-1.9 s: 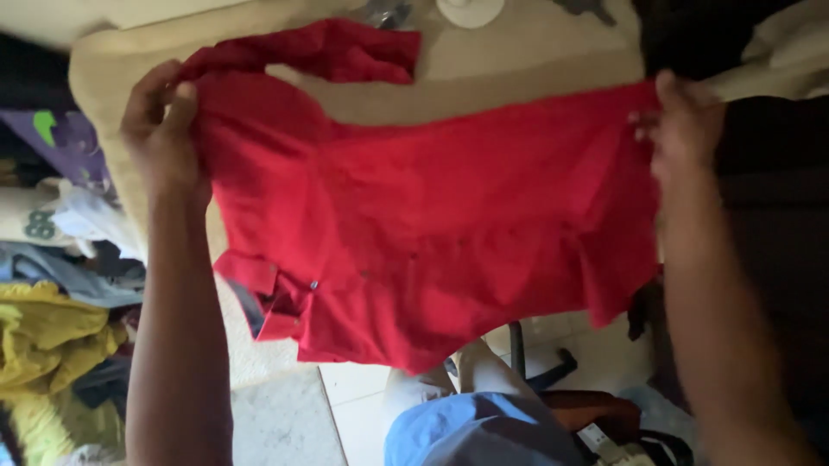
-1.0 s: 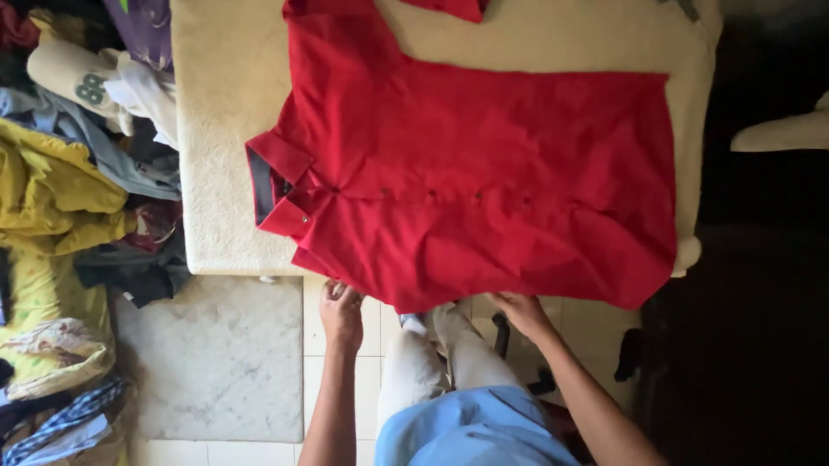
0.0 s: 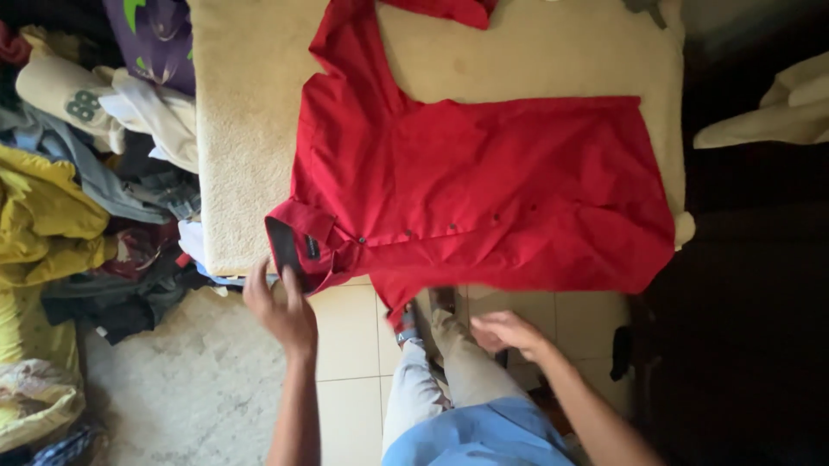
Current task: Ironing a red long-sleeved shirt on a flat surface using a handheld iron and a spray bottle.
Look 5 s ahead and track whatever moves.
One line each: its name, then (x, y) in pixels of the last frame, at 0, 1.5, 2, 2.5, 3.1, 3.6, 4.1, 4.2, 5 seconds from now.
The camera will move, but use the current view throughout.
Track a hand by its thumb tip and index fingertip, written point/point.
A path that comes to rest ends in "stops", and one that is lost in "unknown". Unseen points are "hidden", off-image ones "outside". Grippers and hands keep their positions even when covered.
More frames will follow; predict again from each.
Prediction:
red long-sleeved shirt: (473, 188) (473, 256) (506, 146) (468, 98) (438, 108) (434, 124) (443, 158) (452, 157) (471, 140)
left hand: (291, 270)/(268, 261) (227, 195)/(238, 162) outside (314, 23)/outside (283, 45)/(282, 16) (264, 55)/(252, 37) (265, 78)/(251, 75) (271, 103)/(264, 105) (270, 99)/(266, 103)
right hand: (481, 315)/(476, 319) (801, 305)/(818, 294) (738, 26)/(743, 26) (443, 35)/(431, 25) (355, 33)/(338, 34) outside unknown

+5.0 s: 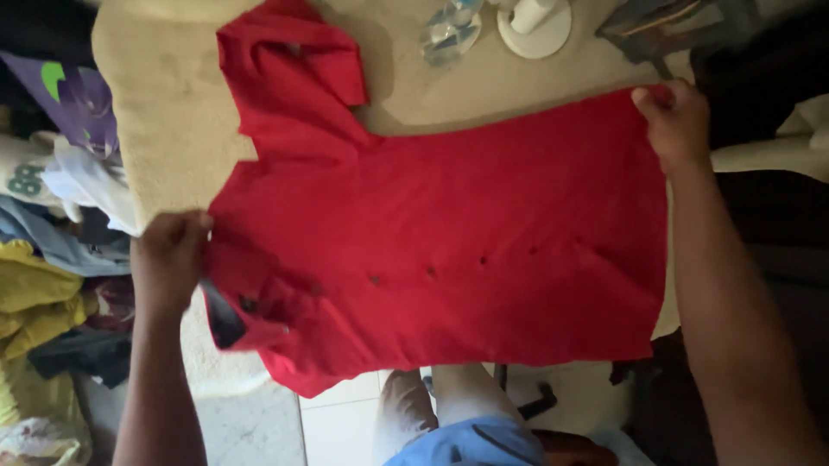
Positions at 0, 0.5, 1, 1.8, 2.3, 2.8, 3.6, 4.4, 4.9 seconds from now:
red long-sleeved shirt: (447, 239) (443, 237) (457, 241) (481, 277) (485, 287) (505, 270) (515, 269) (419, 261) (448, 262)
left hand: (206, 222)/(203, 221) (229, 338)/(241, 344) (221, 320)/(226, 337) (632, 211)/(643, 206) (609, 182)/(610, 178) (630, 237)/(659, 236) (660, 267)/(685, 266) (428, 404)/(426, 393) (262, 368)/(240, 373)
right hand: (631, 92)/(645, 94) (639, 251)/(630, 253) (653, 292)/(660, 289) (628, 377)/(641, 359) (605, 400)/(602, 388) (677, 378)/(670, 371) (669, 333)/(670, 319) (631, 379)/(615, 384) (629, 353)/(618, 348)

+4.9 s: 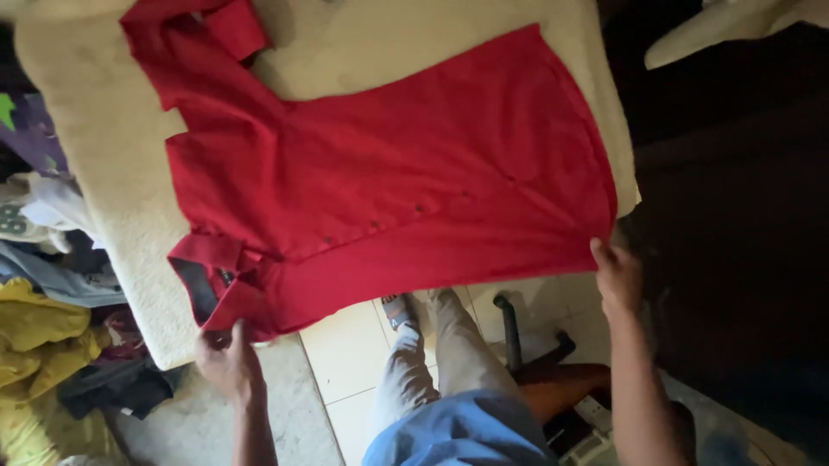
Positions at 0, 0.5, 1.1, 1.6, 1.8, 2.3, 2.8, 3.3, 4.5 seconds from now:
red long-sleeved shirt: (389, 194) (379, 204) (371, 203) (356, 201) (360, 203) (404, 187) (411, 198) (374, 195) (346, 228)
left hand: (235, 321)/(218, 330) (178, 284)/(176, 281) (163, 192)/(168, 200) (168, 158)/(155, 150) (352, 165)/(358, 138) (551, 180)/(573, 170) (569, 183)/(588, 181) (402, 102)/(402, 100) (241, 152)/(248, 143)
right hand: (590, 238)/(586, 241) (570, 152)/(586, 150) (501, 78)/(517, 54) (518, 60)/(532, 56) (583, 117)/(585, 118) (564, 215)/(582, 214) (588, 195)/(590, 197) (519, 82)/(523, 73) unknown

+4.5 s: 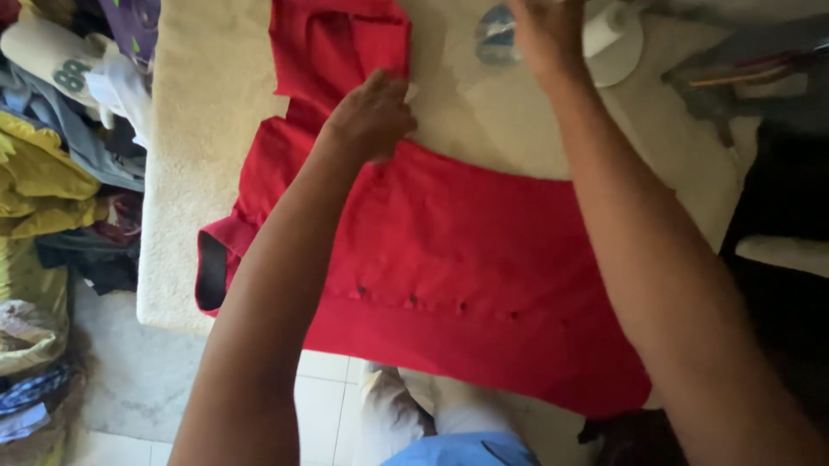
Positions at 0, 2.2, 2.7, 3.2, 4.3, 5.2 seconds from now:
red long-sleeved shirt: (434, 259) (488, 295) (471, 265) (467, 275) (446, 264) (440, 281)
clear spray bottle with blue nozzle: hidden hidden hidden (550, 131) (512, 112) (512, 112)
handheld electric iron: (751, 73) (751, 73) (751, 73) (751, 73) (751, 73) (769, 106)
left hand: (386, 141)/(396, 134) (565, 390)/(564, 374) (633, 354)/(635, 347) (658, 349)/(663, 348) (668, 342)/(677, 351) (653, 344)/(658, 348)

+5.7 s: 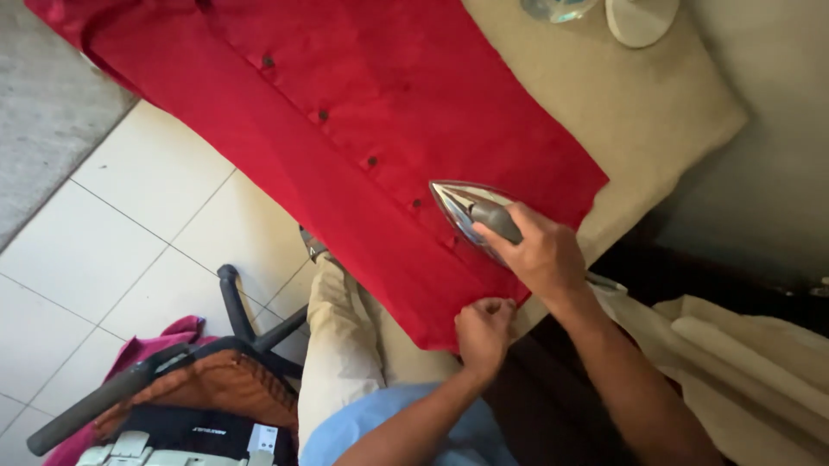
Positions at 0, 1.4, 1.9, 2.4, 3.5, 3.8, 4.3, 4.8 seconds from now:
red long-sleeved shirt: (363, 110) (349, 116) (343, 106) (349, 103) (361, 74) (352, 67) (345, 62) (345, 58)
handheld electric iron: (486, 223) (484, 183) (441, 183) (419, 43) outside outside outside outside
left hand: (511, 297)/(509, 306) (286, 101)/(290, 107) (282, 101)/(286, 104) (278, 93)/(280, 96) (213, 0)/(220, 12) (211, 3)/(221, 16) outside/(225, 13) outside/(226, 12)
right hand: (481, 228)/(510, 219) (489, 196)/(525, 199) (441, 201)/(467, 184) (417, 46)/(460, 53) outside outside outside outside

